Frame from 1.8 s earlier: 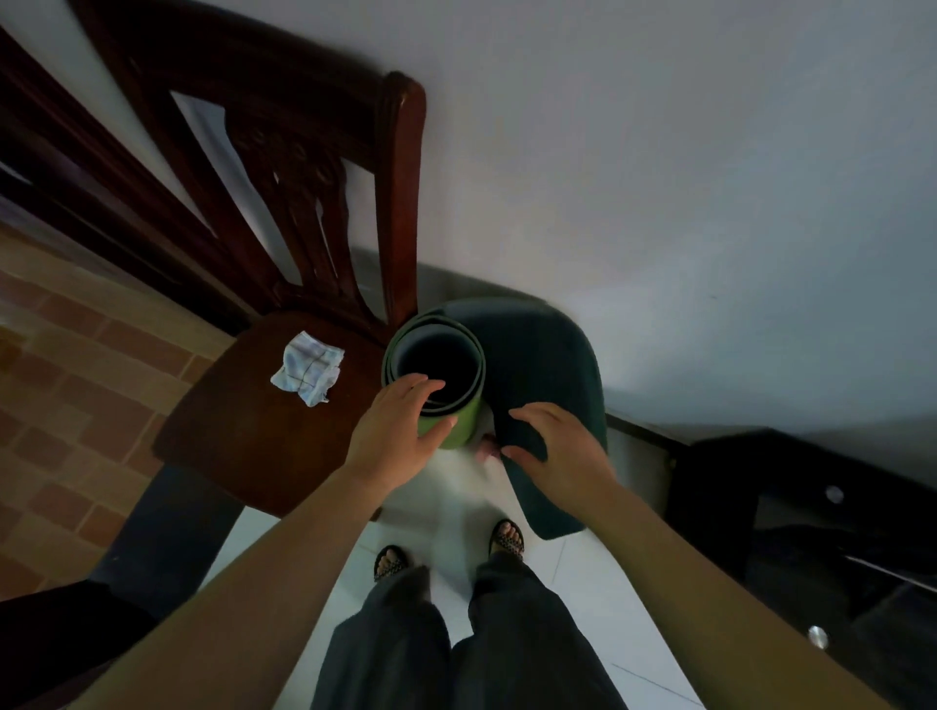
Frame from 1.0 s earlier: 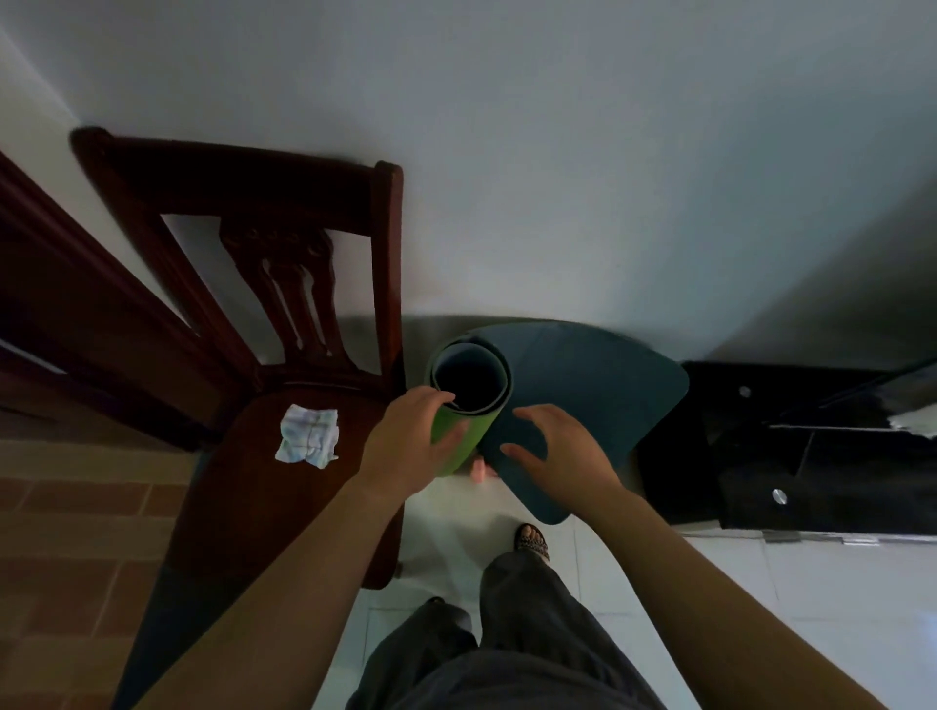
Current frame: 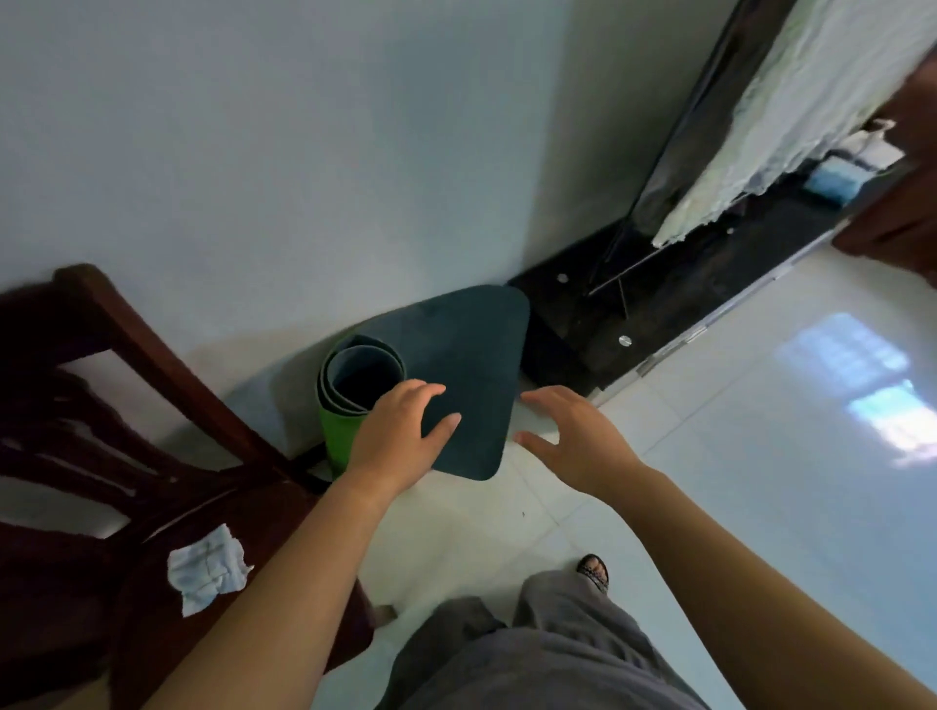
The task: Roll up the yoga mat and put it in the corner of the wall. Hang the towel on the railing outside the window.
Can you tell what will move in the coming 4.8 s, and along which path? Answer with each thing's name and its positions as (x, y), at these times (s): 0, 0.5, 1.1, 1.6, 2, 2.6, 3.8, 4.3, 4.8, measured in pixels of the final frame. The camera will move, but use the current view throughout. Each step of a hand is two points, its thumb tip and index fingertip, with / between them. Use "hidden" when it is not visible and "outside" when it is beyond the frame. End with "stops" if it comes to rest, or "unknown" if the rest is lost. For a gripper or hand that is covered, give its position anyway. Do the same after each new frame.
left hand: (457, 411)/(443, 380) (775, 410)/(756, 382) outside outside outside outside outside outside outside
right hand: (509, 430)/(517, 390) (839, 451)/(840, 422) outside outside outside outside outside outside outside

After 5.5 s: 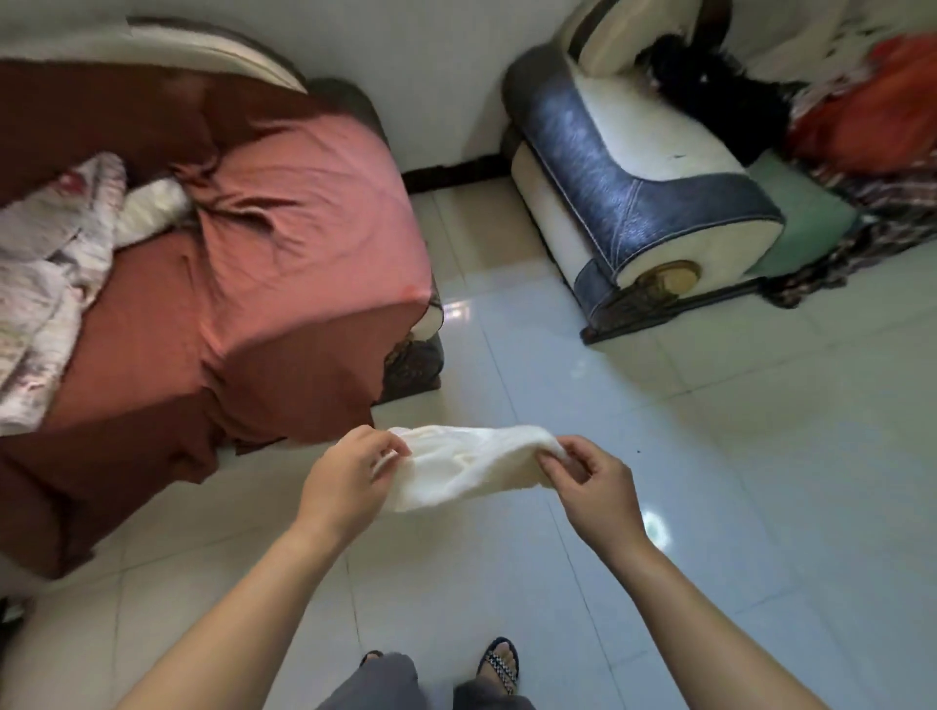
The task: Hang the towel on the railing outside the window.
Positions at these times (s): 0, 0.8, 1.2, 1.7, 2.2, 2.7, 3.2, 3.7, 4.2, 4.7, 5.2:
cream white towel: (466, 463) (524, 236) (557, 99) outside outside outside outside outside outside outside outside
left hand: (398, 462)/(406, 460) (533, 134)/(530, 113) (558, 32)/(563, 26) outside outside outside outside outside outside outside outside
right hand: (540, 458)/(537, 458) (549, 114)/(554, 123) outside outside outside outside outside outside outside outside outside

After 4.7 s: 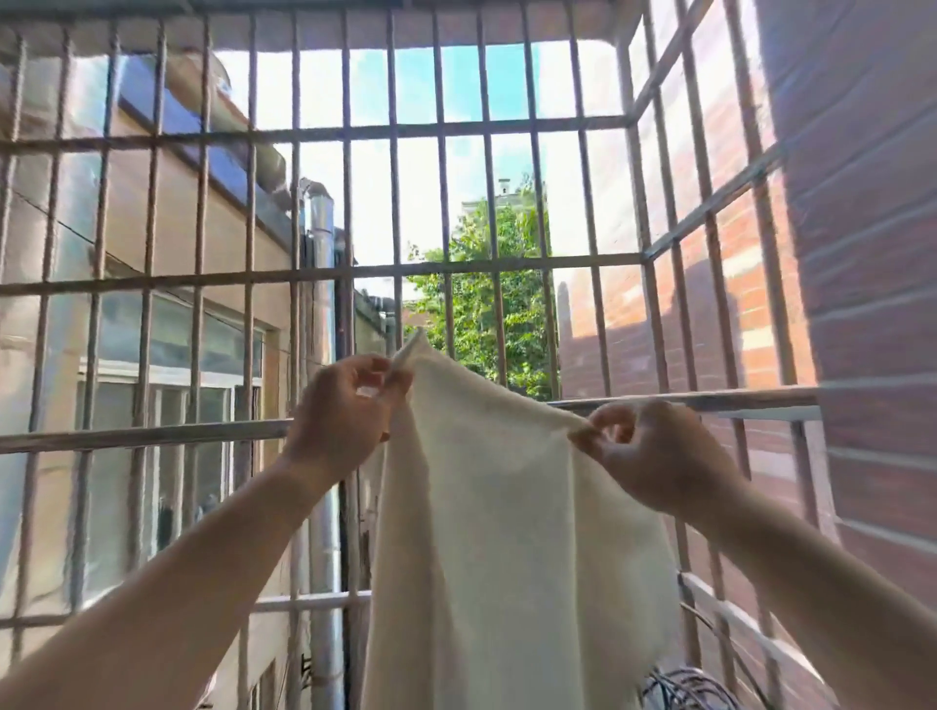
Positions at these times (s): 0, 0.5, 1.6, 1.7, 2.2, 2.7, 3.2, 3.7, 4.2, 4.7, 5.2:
cream white towel: (505, 542) (492, 470) (504, 452) (503, 435) (493, 456) (494, 473) (511, 449) (514, 465) (507, 465) (498, 479) (465, 476)
left hand: (408, 367)/(410, 372) (417, 315)/(408, 316) (457, 398)/(462, 382) (456, 364)/(461, 347) (462, 395)/(456, 410) (433, 442)/(441, 407) (450, 376)/(451, 366) (450, 424)/(441, 406) (430, 394)/(434, 397) (428, 397)/(418, 399) (358, 379)/(355, 389)
right hand: (569, 432)/(573, 433) (523, 345)/(521, 342) (513, 372)/(511, 365) (511, 344)/(511, 337) (499, 408)/(499, 405) (512, 423)/(498, 403) (531, 376)/(528, 357) (533, 426)/(533, 401) (536, 382)/(537, 387) (485, 411)/(489, 400) (450, 410)/(453, 403)

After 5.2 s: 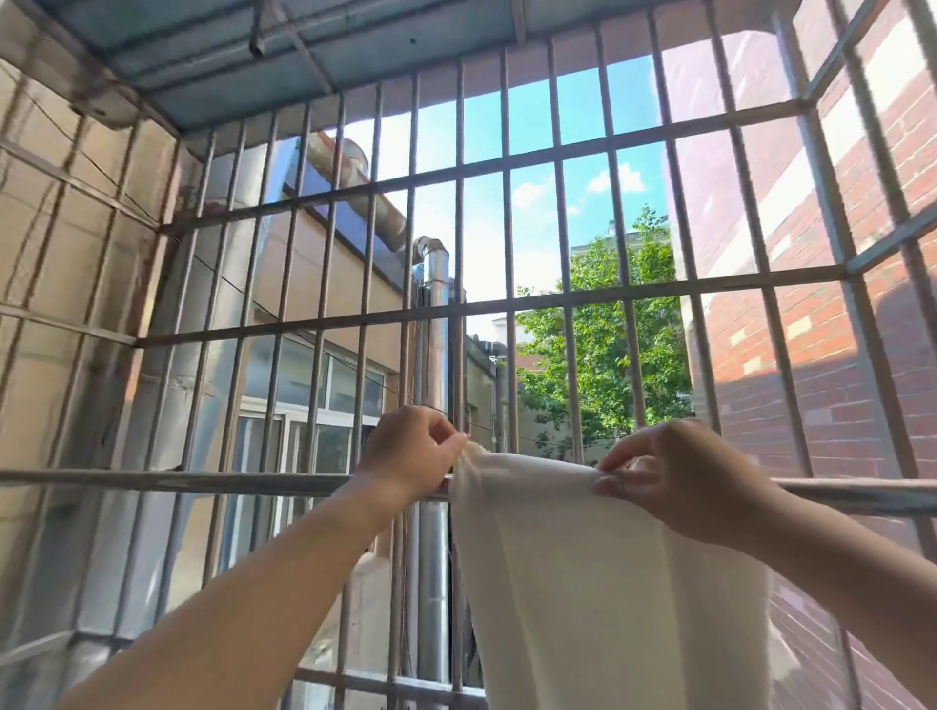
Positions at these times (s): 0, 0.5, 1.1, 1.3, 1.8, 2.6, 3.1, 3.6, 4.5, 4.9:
cream white towel: (615, 589) (567, 599) (612, 615) (612, 607) (618, 602) (648, 576) (636, 605) (635, 598) (642, 620) (646, 593)
left hand: (463, 431)/(459, 444) (552, 479)/(550, 472) (646, 469)/(602, 501) (642, 466)/(595, 501) (624, 458)/(588, 492) (563, 442)/(559, 444) (539, 502)/(524, 472) (521, 449)/(516, 445) (506, 482)/(505, 473) (534, 454)/(529, 445)
right hand: (590, 482)/(592, 471) (581, 482)/(585, 473) (746, 458)/(723, 452) (821, 445)/(798, 434) (779, 475)/(763, 450) (735, 435)/(746, 433) (759, 509)/(750, 480) (727, 440)/(729, 440) (780, 479)/(772, 479) (740, 447)/(739, 437)

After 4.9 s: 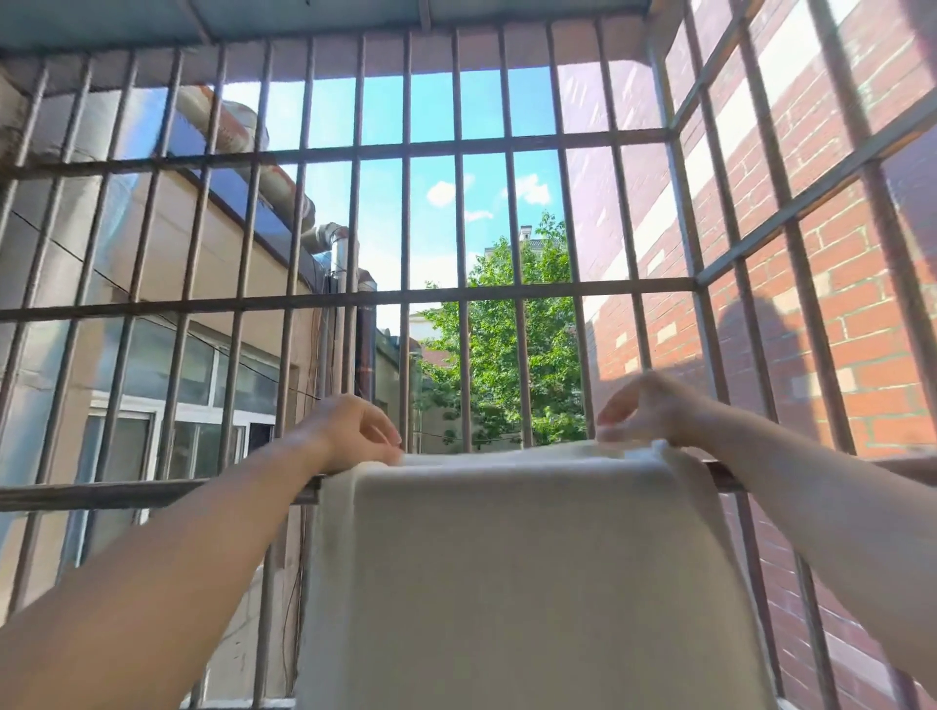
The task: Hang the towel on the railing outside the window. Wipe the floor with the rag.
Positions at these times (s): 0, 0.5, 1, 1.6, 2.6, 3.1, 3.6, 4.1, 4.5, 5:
cream white towel: (527, 578) (530, 600) (527, 612) outside outside hidden hidden hidden hidden hidden
left hand: (407, 449)/(403, 440) (438, 512)/(442, 479) (410, 482)/(411, 473) outside/(400, 610) unknown
right hand: (598, 437)/(598, 427) (582, 520)/(571, 475) (625, 515)/(623, 472) outside/(507, 646) unknown

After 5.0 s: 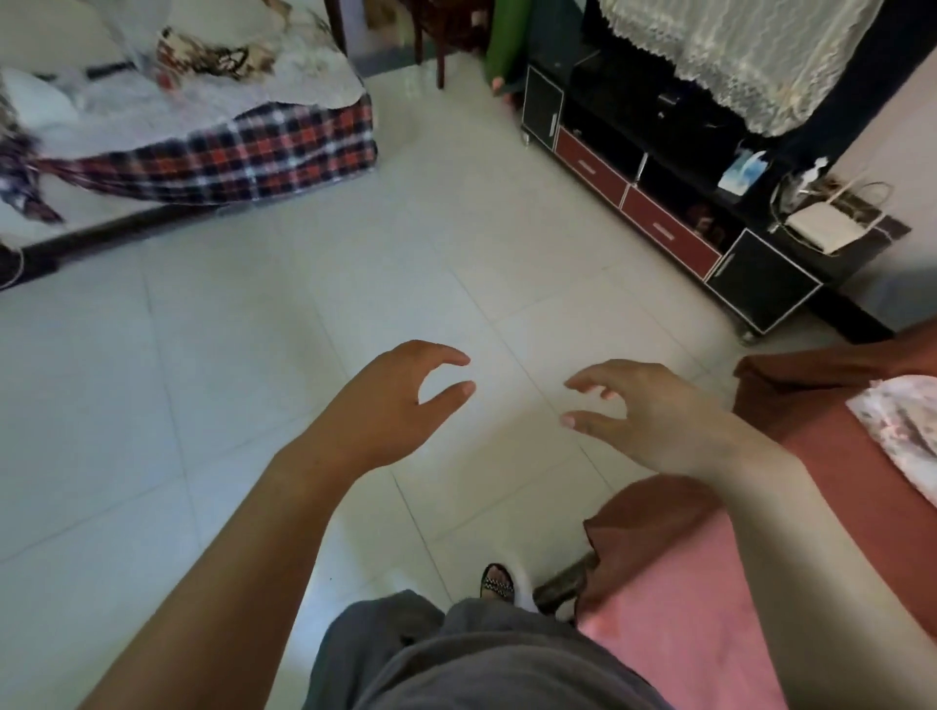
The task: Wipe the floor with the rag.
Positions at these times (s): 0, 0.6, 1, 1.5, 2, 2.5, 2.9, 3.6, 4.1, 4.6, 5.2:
left hand: (473, 379)/(475, 354) (282, 153)/(286, 148) (285, 64)/(293, 65) outside outside outside outside outside outside outside outside
right hand: (557, 412)/(556, 381) (318, 160)/(323, 154) (330, 85)/(339, 88) outside outside outside outside outside outside outside outside

